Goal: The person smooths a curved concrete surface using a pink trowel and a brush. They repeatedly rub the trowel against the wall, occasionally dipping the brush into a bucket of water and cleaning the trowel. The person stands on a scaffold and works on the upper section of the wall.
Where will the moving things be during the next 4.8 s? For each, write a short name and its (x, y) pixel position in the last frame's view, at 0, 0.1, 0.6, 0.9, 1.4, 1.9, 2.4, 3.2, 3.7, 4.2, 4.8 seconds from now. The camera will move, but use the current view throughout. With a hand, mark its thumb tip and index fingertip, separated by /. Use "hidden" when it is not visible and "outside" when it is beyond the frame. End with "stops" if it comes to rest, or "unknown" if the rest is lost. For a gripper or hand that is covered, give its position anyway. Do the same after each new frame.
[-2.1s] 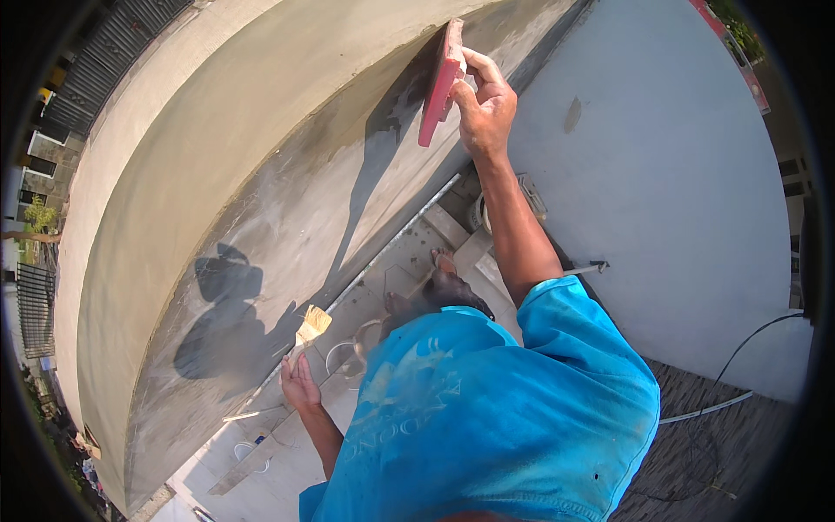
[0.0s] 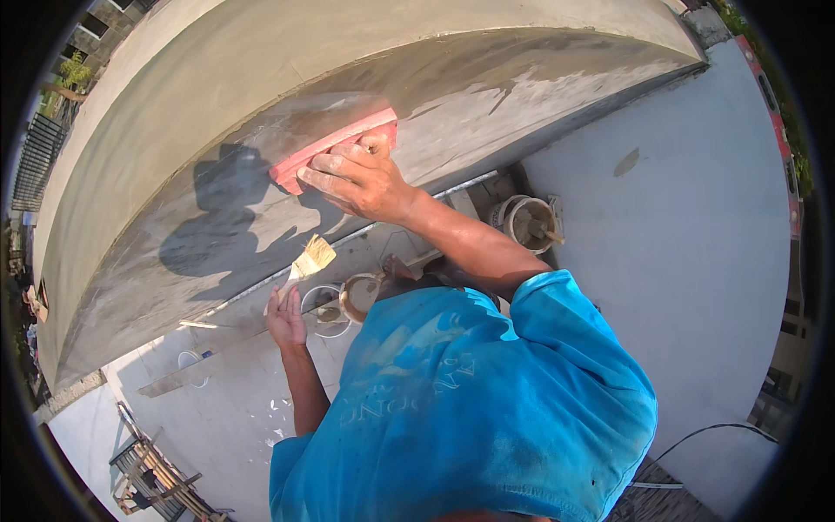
pink trowel: (334, 146) (366, 123) (385, 52) (384, 125) (445, 110) (360, 112) (478, 42) (407, 211) (605, 9) outside (585, 19)
paint brush with yellowish bristles: (309, 262) (306, 267) (301, 261) (293, 268) (289, 261) (291, 266) (296, 263) (349, 218) (383, 205) (415, 224) (407, 220)
left hand: (270, 296)/(276, 289) (268, 300)/(274, 292) (267, 296)/(272, 287) (262, 298)/(268, 288) (259, 292)/(266, 280) (257, 292)/(264, 282) (261, 292)/(268, 281) (302, 234)/(314, 219) (342, 237)/(350, 223) (386, 263)/(390, 250) (382, 260)/(385, 246)
right hand: (341, 167)/(317, 155) (352, 165)/(333, 146) (350, 122)/(338, 99) (380, 162)/(377, 139) (446, 134)/(469, 100) (376, 137)/(390, 103) (482, 74)/(482, 48) (417, 219)/(405, 180) (621, 3)/outside outside outside

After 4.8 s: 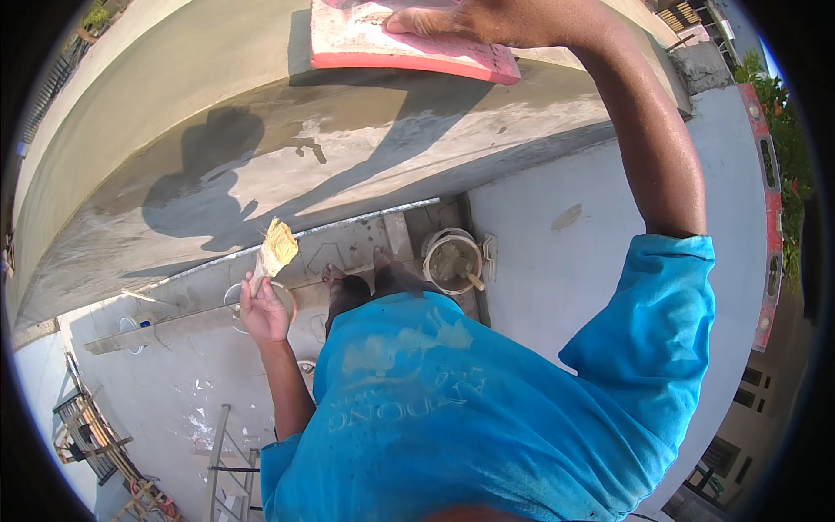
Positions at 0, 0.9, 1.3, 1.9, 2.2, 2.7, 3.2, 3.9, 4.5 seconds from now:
pink trowel: (407, 44) (478, 50) (248, 71) (174, 111) (202, 89) (123, 135) (213, 83) (655, 133) (607, 65)
paint brush with yellowish bristles: (273, 252) (282, 261) (279, 241) (273, 276) (268, 269) (277, 262) (270, 284) (312, 228) (324, 231)
left hand: (240, 285)/(248, 272) (246, 293)/(253, 282) (239, 270)/(248, 260) (243, 310)/(247, 300) (238, 305)/(243, 296) (244, 298)/(249, 288) (246, 323)/(249, 314) (262, 248)/(273, 237) (265, 253)/(276, 242)
right hand: (435, 9)/outside (530, 48)/(499, 21) (187, 80)/(180, 80) (199, 69)/(176, 78) (205, 55)/(194, 63) (131, 94)/(120, 97) (195, 78)/(183, 85) (684, 131)/(684, 95) (604, 46)/(601, 31)

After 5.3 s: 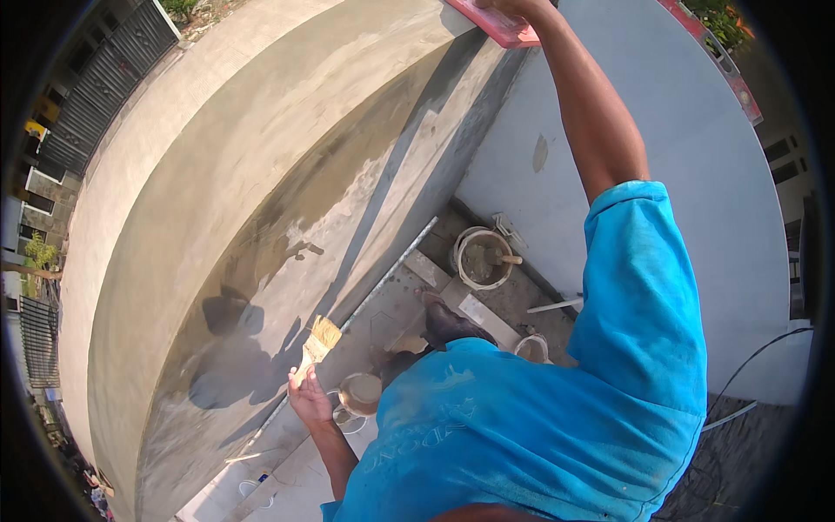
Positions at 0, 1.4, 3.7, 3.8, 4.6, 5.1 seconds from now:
pink trowel: (496, 21) (373, 116) (308, 157) (236, 235) (429, 109) (285, 229)
paint brush with yellowish bristles: (317, 343) (325, 340) (314, 343) (312, 338) (298, 347) (291, 361)
left hand: (288, 378)/(293, 369) (278, 365)/(286, 356) (279, 376)/(285, 365) (276, 374)/(283, 362) (263, 379)/(270, 368) (263, 395)/(268, 382)
right hand: (471, 17)/(469, 14) (402, 95)/(421, 83) (278, 126)/(291, 100) (215, 182)/(224, 153) (423, 78)/(433, 60) (313, 204)/(334, 183)

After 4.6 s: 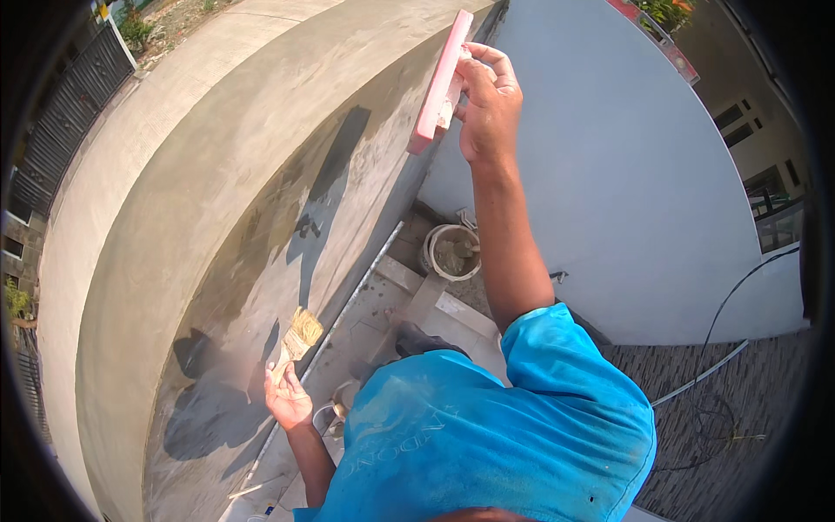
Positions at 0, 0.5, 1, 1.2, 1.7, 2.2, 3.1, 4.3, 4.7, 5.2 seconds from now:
pink trowel: (441, 82) (300, 198) (290, 286) (310, 357) (230, 303) (241, 348) (260, 357) (389, 105) (270, 217) (245, 344)
paint brush with yellowish bristles: (298, 338) (290, 356) (269, 377) (279, 359) (282, 385) (259, 410) (263, 411) (259, 427) (257, 425) (257, 413)
left hand: (264, 375)/(270, 363) (265, 394)/(268, 381) (254, 413)/(257, 402) (254, 402)/(259, 390) (259, 424)/(263, 412) (251, 445)/(253, 435) (246, 442)/(249, 432) (249, 454)/(249, 441) (245, 456)/(245, 444) (244, 443)/(244, 432)
right hand: (440, 58)/(443, 48) (329, 172)/(344, 156) (297, 277)/(309, 260) (314, 326)/(316, 300) (249, 285)/(268, 262) (257, 327)/(267, 304) (263, 341)/(245, 317) (406, 87)/(410, 77) (267, 234)/(266, 215) (259, 341)/(250, 333)

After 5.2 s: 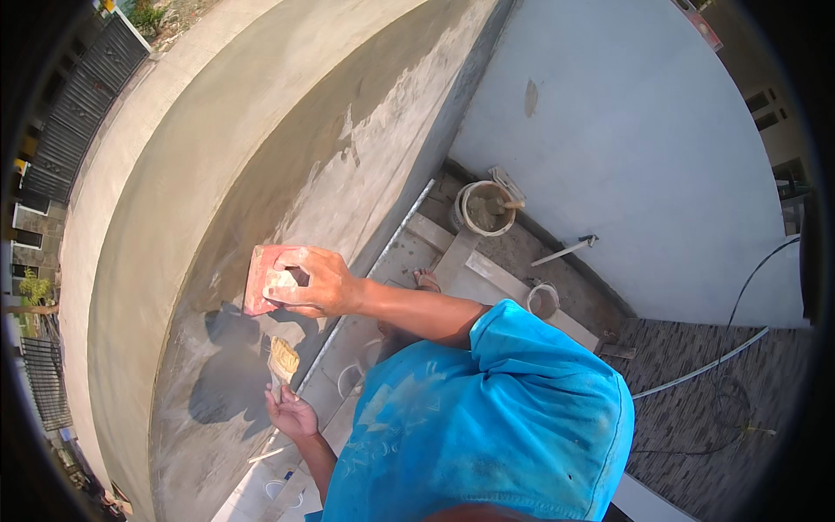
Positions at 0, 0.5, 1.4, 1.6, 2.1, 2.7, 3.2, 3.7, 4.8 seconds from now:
pink trowel: (271, 278) (244, 231) (410, 44) (278, 182) (380, 66) (456, 11) (343, 315) outside outside
paint brush with yellowish bristles: (280, 364) (284, 360) (293, 361) (293, 351) (294, 372) (288, 385) (291, 357) (329, 320) (314, 352)
left hand: (265, 396)/(266, 384) (273, 393)/(275, 380) (278, 391)/(279, 379) (277, 383)/(279, 371) (285, 404)/(286, 393) (282, 412)/(283, 398) (281, 375)/(283, 358) (297, 351)/(301, 339) (293, 385)/(295, 371)
right hand: (287, 276)/(277, 264) (273, 207)/(266, 191) (434, 25)/(442, 13) (324, 135)/(331, 109) (385, 56)/(397, 37) (463, 7)/outside (344, 312)/(330, 289) outside outside

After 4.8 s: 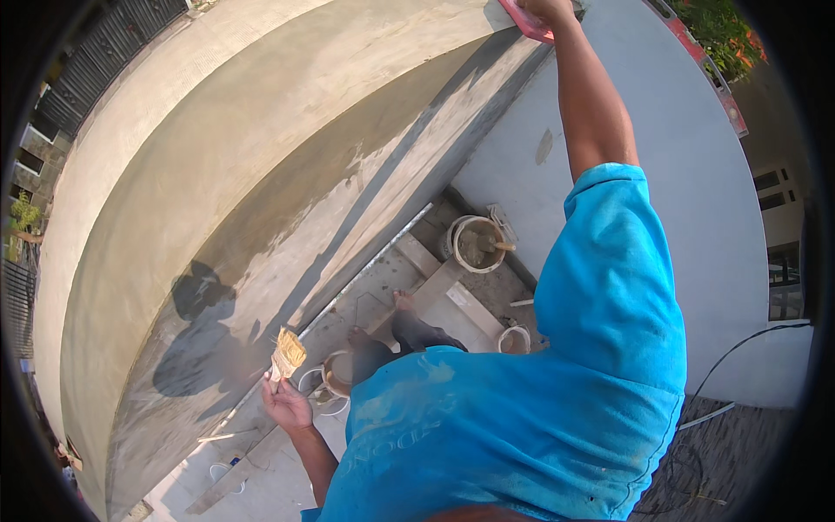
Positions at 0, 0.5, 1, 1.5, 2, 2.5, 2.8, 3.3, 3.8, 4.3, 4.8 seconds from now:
pink trowel: (526, 18) (161, 428) (429, 76) (279, 239) (265, 259) (304, 302) (304, 335) (221, 289) (222, 296) (245, 337) (292, 364)
paint brush with yellowish bristles: (286, 356) (280, 359) (273, 362) (274, 361) (276, 368) (263, 371) (275, 352) (280, 372) (258, 412) (247, 425) (243, 422)
left hand: (261, 384)/(264, 371) (252, 354)/(255, 341) (249, 392)/(253, 381) (251, 392)/(256, 381) (252, 394)/(257, 385) (247, 397)/(248, 386) (247, 382)/(252, 369) (257, 403)/(259, 391) (248, 440)/(246, 431) (235, 444)/(231, 437) (226, 445)/(221, 437)
right hand: (531, 11)/(531, 8) (104, 397)/(98, 385) (465, 64)/(479, 64) (307, 209)/(326, 193) (281, 242)/(302, 225) (307, 294)/(317, 268) (312, 315)/(315, 273) (231, 282)/(255, 269) (225, 302)/(228, 290) (257, 355)/(240, 361) (290, 354)/(275, 328)

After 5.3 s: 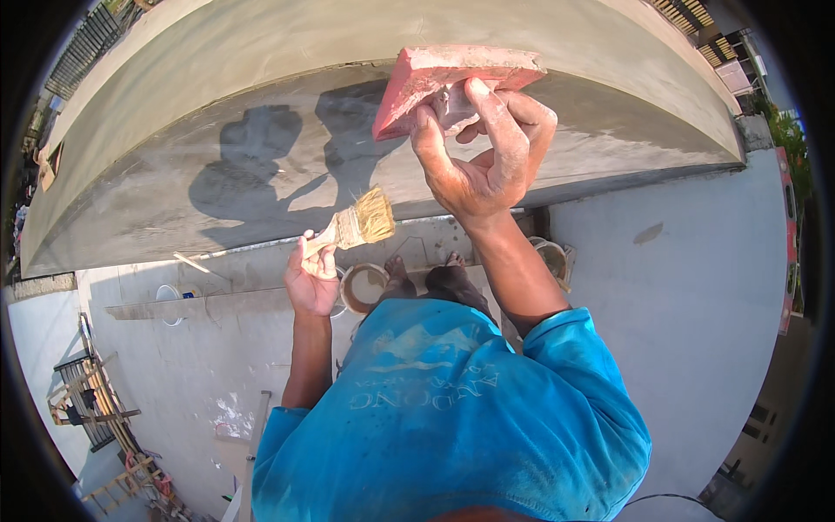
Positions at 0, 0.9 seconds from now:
pink trowel: (447, 86) (410, 131)
paint brush with yellowish bristles: (356, 223) (319, 226)
left hand: (296, 242)/(307, 232) (274, 249)/(282, 240)
right hand: (425, 115)/(471, 82) (403, 168)/(405, 137)

